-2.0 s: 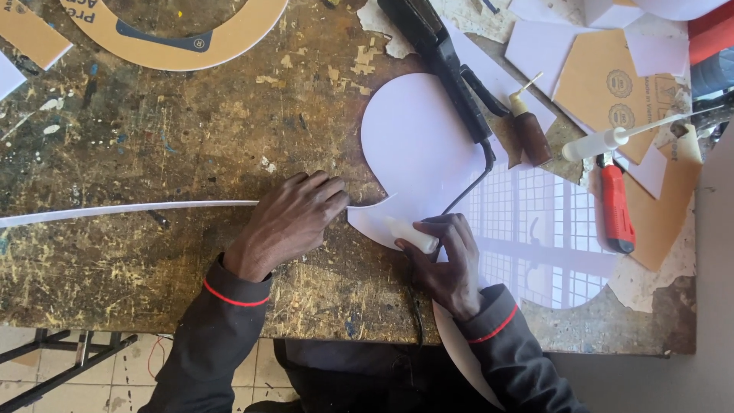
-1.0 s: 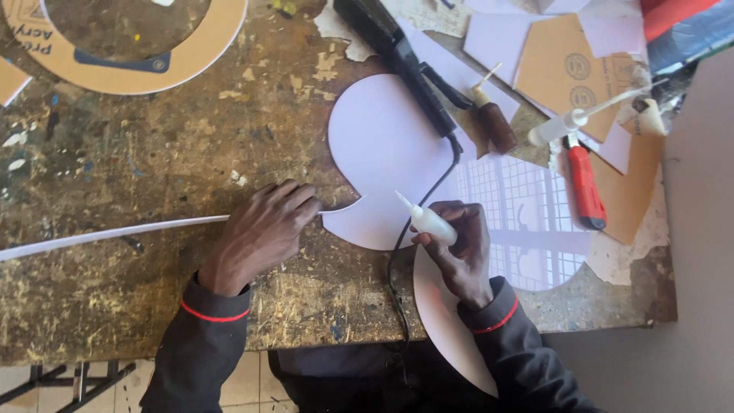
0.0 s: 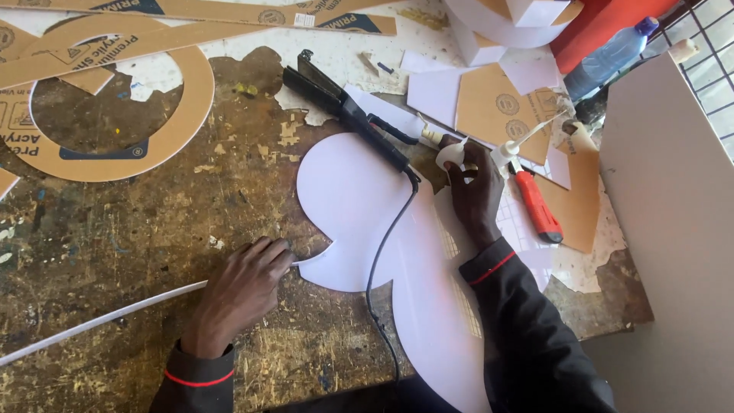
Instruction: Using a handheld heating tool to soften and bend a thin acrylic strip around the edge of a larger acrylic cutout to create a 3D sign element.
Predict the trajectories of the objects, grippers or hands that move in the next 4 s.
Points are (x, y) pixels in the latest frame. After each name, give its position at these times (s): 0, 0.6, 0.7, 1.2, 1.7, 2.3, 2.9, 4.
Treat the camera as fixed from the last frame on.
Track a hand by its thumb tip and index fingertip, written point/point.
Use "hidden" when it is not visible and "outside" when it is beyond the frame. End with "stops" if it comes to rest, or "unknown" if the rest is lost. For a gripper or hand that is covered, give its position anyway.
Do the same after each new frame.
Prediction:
long thin white acrylic strip: (164, 296) (152, 296) (148, 297) (139, 311) (143, 310) (132, 321) (151, 346) (200, 311)
left hand: (267, 272)/(290, 258) (265, 275)/(289, 264) (264, 275)/(289, 265) (272, 275)/(291, 267) (281, 271)/(296, 261) (276, 287)/(294, 268) (275, 310)/(286, 291) (285, 296)/(289, 296)
right hand: (450, 168)/(462, 151) (432, 210)/(459, 177) (419, 227)/(437, 195) (422, 233)/(432, 203) (427, 239)/(432, 207) (395, 331)/(395, 269) (385, 289)/(378, 254) (369, 289)/(366, 283)

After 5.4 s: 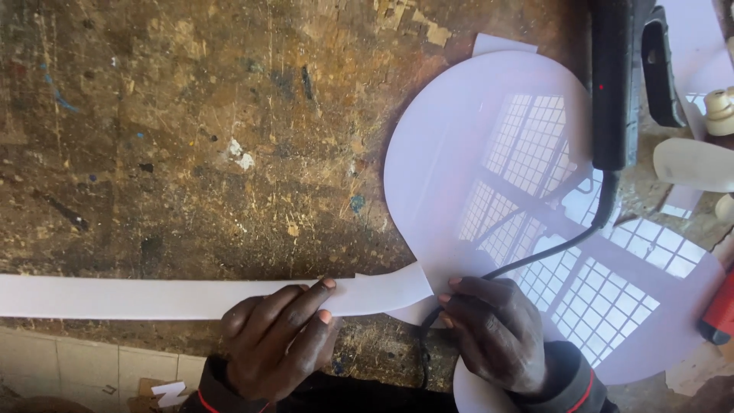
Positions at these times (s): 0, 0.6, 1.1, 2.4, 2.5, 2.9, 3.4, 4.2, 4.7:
long thin white acrylic strip: (206, 299) (176, 311) (109, 358) outside (2, 406) outside outside (30, 403) (37, 408)
left hand: (331, 315)/(327, 314) (340, 302)/(326, 309) (337, 312)/(322, 315) (336, 326)/(320, 331) (334, 320)/(317, 324) (332, 315)/(315, 319) (336, 324)/(320, 334) (336, 316)/(320, 328) (336, 323)/(322, 333)
right hand: (458, 313)/(447, 300) (449, 313)/(445, 300) (448, 337)/(446, 321) (360, 348)/(358, 324) (353, 353)/(339, 317) (367, 358)/(367, 354) (413, 357)/(433, 353) (422, 316)/(439, 311) (494, 355)/(534, 283)

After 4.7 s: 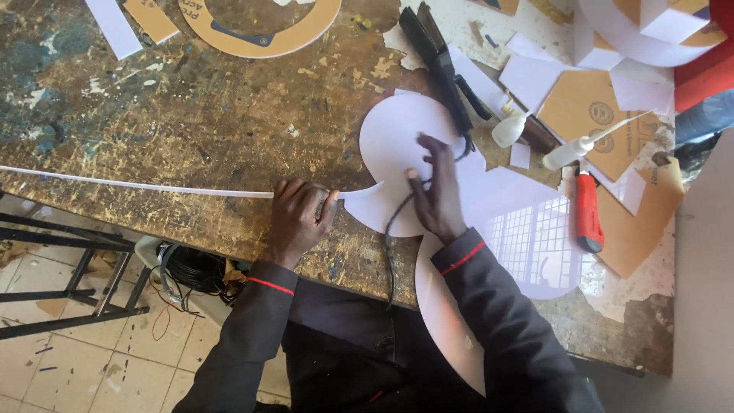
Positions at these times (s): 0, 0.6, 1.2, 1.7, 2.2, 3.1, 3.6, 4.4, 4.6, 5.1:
long thin white acrylic strip: (189, 190) (205, 190) (194, 187) (187, 188) (200, 189) (203, 187) (198, 188) (218, 187) stops
right hand: (409, 170)/(420, 136) (404, 164)/(409, 160) (378, 189)/(381, 157) (368, 219)/(363, 210) (395, 229)/(398, 201) (407, 214)/(406, 198) (436, 179)/(435, 161) (417, 196)/(414, 193) stops

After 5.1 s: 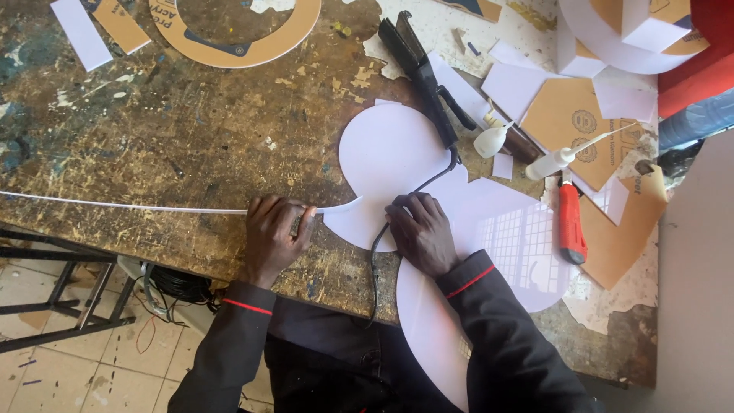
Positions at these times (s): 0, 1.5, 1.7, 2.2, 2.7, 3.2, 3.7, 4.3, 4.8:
long thin white acrylic strip: (180, 210) (205, 210) (184, 211) (178, 212) (174, 210) (181, 211) stops
black power cord of the heating tool: (382, 229) (382, 229) (382, 229) (382, 229) (382, 229) (382, 229) (386, 239) (417, 226) (393, 239)
right hand: (390, 215)/(389, 214) (396, 214)/(396, 211) (396, 211)/(398, 205) (386, 216)/(392, 201) (385, 216)/(388, 190) (419, 200)/(413, 187) (313, 286)/(314, 233) (349, 262)/(376, 214) (320, 274)/(322, 263)

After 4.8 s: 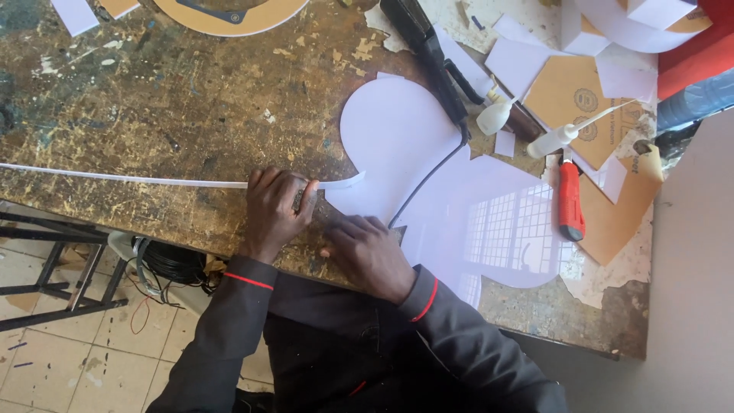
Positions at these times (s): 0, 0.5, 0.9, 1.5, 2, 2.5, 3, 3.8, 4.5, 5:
long thin white acrylic strip: (182, 182) (145, 181) (167, 181) (204, 183) (230, 184) (234, 182) (250, 176) (221, 177) (221, 173) (248, 178)
black power cord of the heating tool: (399, 212) (408, 201) (432, 207) (410, 225) (427, 237) (417, 219) stops
left hand: (317, 183)/(306, 189) (316, 182)/(306, 190) (317, 182)/(306, 190) (317, 184)/(308, 190) (317, 181)/(305, 190) (317, 182)/(312, 187) (317, 189)/(307, 192) (319, 180)/(310, 185) (318, 185)/(310, 189) (327, 203)/(310, 186)
right hand: (324, 247)/(326, 237) (346, 216)/(338, 209) (385, 236)/(375, 227) (362, 302)/(360, 268) (412, 234)/(435, 192) (402, 179)/(410, 148) (418, 182)/(423, 154) (401, 186)/(396, 152) (398, 138)/(392, 135) (403, 152)/(401, 147)

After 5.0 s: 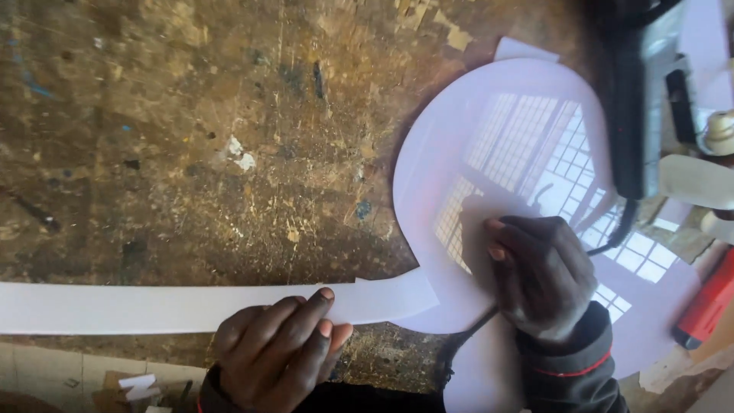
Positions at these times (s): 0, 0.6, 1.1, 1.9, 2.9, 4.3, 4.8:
long thin white acrylic strip: (206, 309) (212, 304) (186, 309) outside (141, 404) (213, 357) (177, 322)
left hand: (353, 331)/(326, 327) (358, 330)/(326, 328) (348, 306)/(326, 318) (343, 329)/(326, 331) (350, 326)/(330, 331) (344, 309)/(326, 304) (293, 262)/(277, 275)
right hand: (499, 244)/(497, 229) (500, 241)/(498, 227) (497, 244)/(490, 231) (492, 289)/(487, 271) (477, 365)/(528, 326) (488, 360)/(549, 321) (472, 368)/(535, 324)

